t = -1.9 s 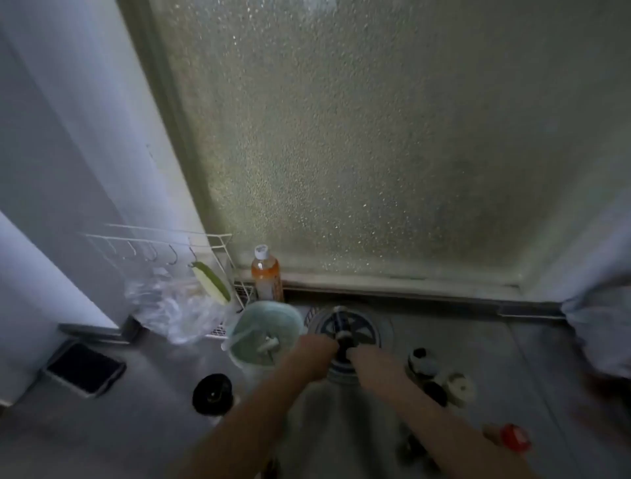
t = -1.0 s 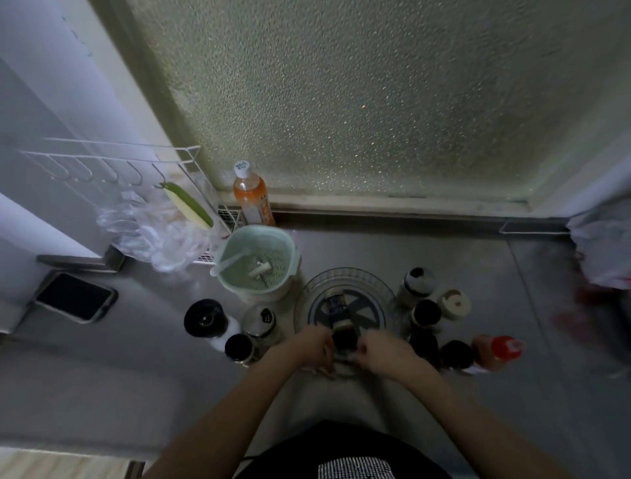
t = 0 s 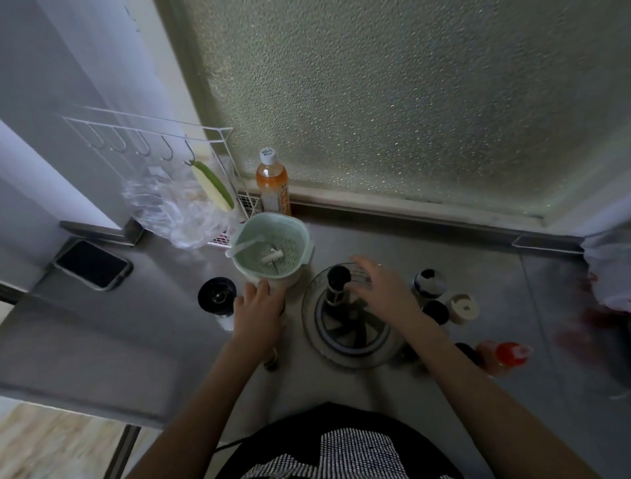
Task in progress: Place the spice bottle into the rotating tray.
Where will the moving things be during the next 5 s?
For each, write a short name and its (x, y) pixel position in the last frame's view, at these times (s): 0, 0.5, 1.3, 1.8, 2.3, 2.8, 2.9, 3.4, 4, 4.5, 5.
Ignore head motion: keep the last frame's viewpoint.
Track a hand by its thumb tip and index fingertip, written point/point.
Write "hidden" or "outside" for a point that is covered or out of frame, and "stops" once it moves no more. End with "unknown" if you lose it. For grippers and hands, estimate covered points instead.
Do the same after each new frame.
black-capped spice bottle: (337, 286) (338, 283) (338, 283) (338, 283) (338, 283) (336, 279) (337, 275) (318, 324) stops
black-capped spice bottle: (434, 313) (425, 311) (359, 272) (359, 272) (359, 272) (357, 271) (356, 270) (320, 294) stops
clear-lidded spice shaker: (427, 285) (427, 285) (419, 291) (409, 274) (381, 280) stops
black-capped dark spice bottle: (409, 353) (409, 353) (409, 353) (409, 353) (409, 353) (409, 353) (409, 353) (419, 343) (389, 312) (338, 302) (338, 302)
white bottle with beige cap: (459, 309) (459, 309) (459, 309) (459, 309) (459, 309) (459, 309) (459, 309) (459, 309) (446, 311) (435, 312) (387, 315)
left hand: (278, 314)/(279, 289) (277, 312)/(280, 288) (324, 352)/(322, 349) (320, 343)/(318, 332) (325, 347)/(317, 330) (326, 347)/(318, 330) (330, 350)/(319, 334) (333, 358)/(322, 337) (331, 357)/(320, 336) (343, 363)/(327, 345) (336, 364)/(337, 363)
right hand: (346, 282)/(349, 256) (421, 314)/(419, 301) (412, 267)/(413, 245) (403, 286)/(412, 259) (373, 284)/(386, 249) (331, 278)/(327, 262) (338, 267)/(341, 243) (420, 348)/(413, 327) (390, 288)/(409, 266) (436, 308)/(437, 286) (384, 317)/(391, 286)

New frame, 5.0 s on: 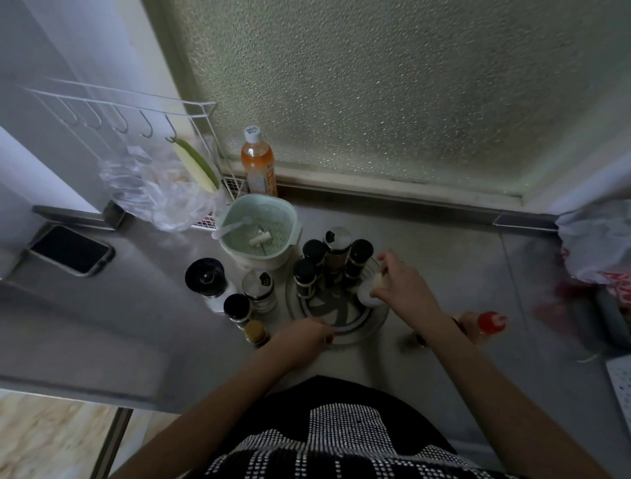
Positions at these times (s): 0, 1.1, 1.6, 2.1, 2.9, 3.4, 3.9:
clear round rotating tray: (336, 302) (337, 303) (336, 303) (338, 303) (339, 306) (339, 316) (339, 325)
white bottle with beige cap: (375, 288) (345, 253) stops
dark bottle with black lid: (419, 340) (399, 307) (378, 285) (369, 261) stops
red-capped sauce bottle: (478, 326) (478, 326) (478, 326) (458, 333) (378, 281) stops
small yellow-capped bottle: (256, 333) (256, 333) (256, 333) (256, 333) (256, 333) (255, 337) (283, 305)
right hand: (372, 293)/(378, 263) (396, 313)/(402, 299) (374, 291)/(376, 260) (473, 318)/(475, 293) (371, 272)/(374, 248) (261, 329)/(239, 326) (286, 302)/(271, 286)

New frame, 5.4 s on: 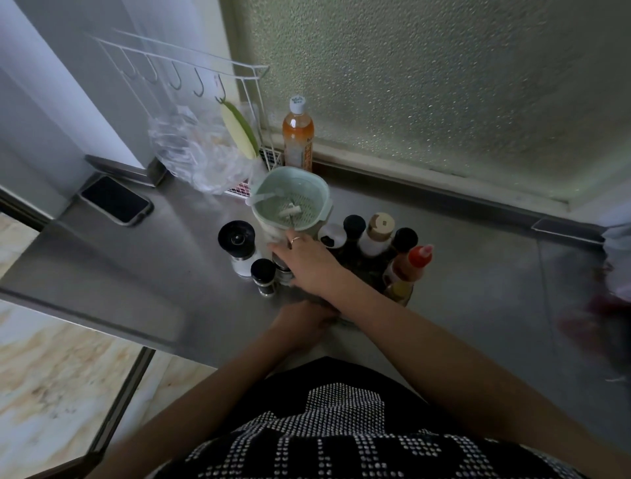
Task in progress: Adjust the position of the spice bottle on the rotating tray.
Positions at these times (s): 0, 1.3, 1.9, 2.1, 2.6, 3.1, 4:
glass spice jar with clear lid: (285, 269) (367, 302) stops
black-capped glass spice bottle: (264, 277) (264, 277) (257, 279) (256, 279) (389, 239) (373, 259) hidden
white grinder with black top: (241, 246) (241, 246) (241, 246) (241, 246) (241, 246) (243, 240) (379, 225)
right hand: (293, 268)/(276, 244) (366, 316)/(362, 281) (270, 304)/(241, 267) (270, 290)/(243, 275) (386, 242)/(384, 222) (371, 266)/(371, 248) (361, 235)/(387, 196)

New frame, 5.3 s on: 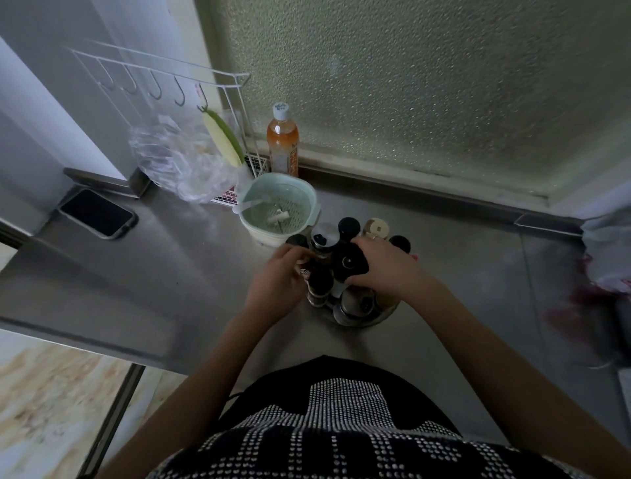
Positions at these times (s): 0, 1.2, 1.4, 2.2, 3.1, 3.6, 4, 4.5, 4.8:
black-capped spice bottle: (318, 287) (322, 291) (325, 286) (278, 273) (293, 292) (307, 302) (305, 296) (303, 305) (304, 306)
black-capped spice bottle: (300, 253) (310, 273) (306, 267) (261, 268) (282, 285) (289, 311) (285, 306) (282, 316) (281, 318)
glass spice jar with clear lid: (354, 305) (354, 305) (347, 306) (317, 276) (315, 269) (321, 244) (321, 244) (336, 237) (345, 233)
white grinder with black top: (346, 267) (349, 259) (348, 258) hidden hidden (342, 266) (332, 261) (316, 253) (327, 240)
left hand: (298, 277)/(312, 255) (327, 302)/(313, 252) (332, 302)/(323, 259) (284, 282)/(274, 259) (299, 301)/(294, 277) (316, 311)/(316, 273) (310, 304)/(312, 276) (309, 309)/(305, 290) (311, 311)/(311, 289)
right hand: (342, 279)/(347, 252) (341, 274)/(359, 247) (338, 313)/(344, 282) (318, 290)/(311, 260) (315, 277)/(311, 262) (345, 266)/(340, 232) (330, 275)/(326, 247) (328, 266)/(305, 228) (353, 242)/(334, 225)

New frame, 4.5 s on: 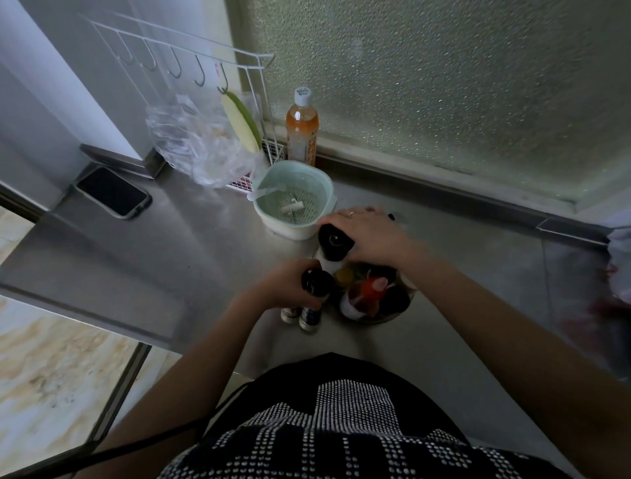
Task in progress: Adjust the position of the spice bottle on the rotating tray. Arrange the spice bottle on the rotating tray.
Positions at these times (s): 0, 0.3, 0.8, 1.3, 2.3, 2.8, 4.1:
black-capped spice bottle: (292, 308) (291, 310) (287, 313) (295, 310) (291, 321) (293, 320) (298, 320)
black-capped dark spice bottle: (371, 228) (371, 228) (371, 228) (416, 270) (373, 261) (368, 263) (368, 263)
white bottle with beige cap: (407, 281) (407, 281) (407, 281) (407, 281) (407, 281) (409, 319) (426, 294)
glass spice jar with clear lid: (351, 232) (361, 229) (378, 231) stops
white grinder with black top: (333, 248) (344, 238) stops
left hand: (320, 303)/(316, 283) (322, 305)/(323, 283) (316, 305)/(323, 270) (315, 306)/(324, 279) (314, 316)/(322, 296) (316, 315)/(324, 292) (322, 324)/(333, 293)
right hand: (341, 260)/(320, 220) (369, 237)/(350, 219) (388, 229)/(376, 206) (410, 263)/(425, 263) (357, 254)/(370, 250) (391, 298)/(392, 270) (318, 313)/(313, 278)

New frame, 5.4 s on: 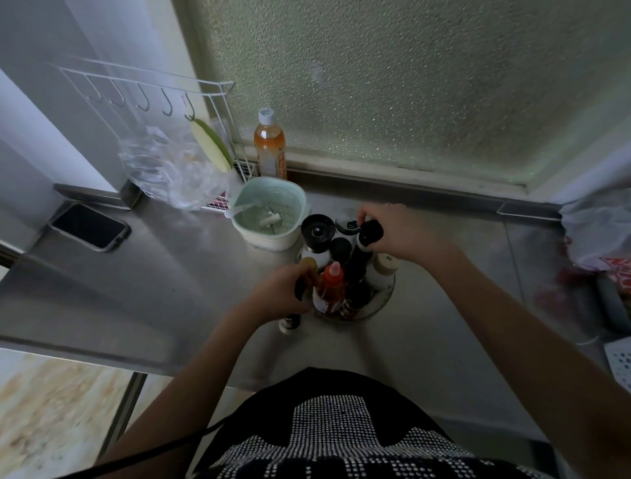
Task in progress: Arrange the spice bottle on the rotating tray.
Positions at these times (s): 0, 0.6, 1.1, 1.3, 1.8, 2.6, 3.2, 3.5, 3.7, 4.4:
black-capped spice bottle: (294, 308) (301, 292) (350, 302) (402, 281) (373, 278) (391, 279) (391, 279) (391, 279) (350, 296) (352, 298)
red-capped sauce bottle: (329, 287) (329, 287) (329, 287) (329, 287) (329, 287) (325, 286) (307, 261) (309, 240) stops
small yellow-capped bottle: (309, 266) (309, 266) (309, 266) (307, 269) (307, 274) (282, 268) (295, 288) (313, 278) (315, 268) (315, 276)
left hand: (308, 309)/(314, 283) (313, 304)/(316, 272) (310, 314)/(318, 273) (304, 287)/(306, 258) (315, 285)/(317, 261) (291, 269)/(278, 257) (307, 295)/(298, 279) (318, 286)/(312, 269) (316, 276)/(316, 257) (312, 292)/(306, 270)
right hand: (366, 249)/(360, 228) (338, 272)/(332, 255) (345, 314)/(339, 287) (398, 291)/(391, 268) (377, 288)/(366, 263) (320, 284)/(323, 272) (311, 262)/(302, 244) (384, 257)/(383, 243) (352, 312)/(353, 282) (355, 309)/(357, 295)

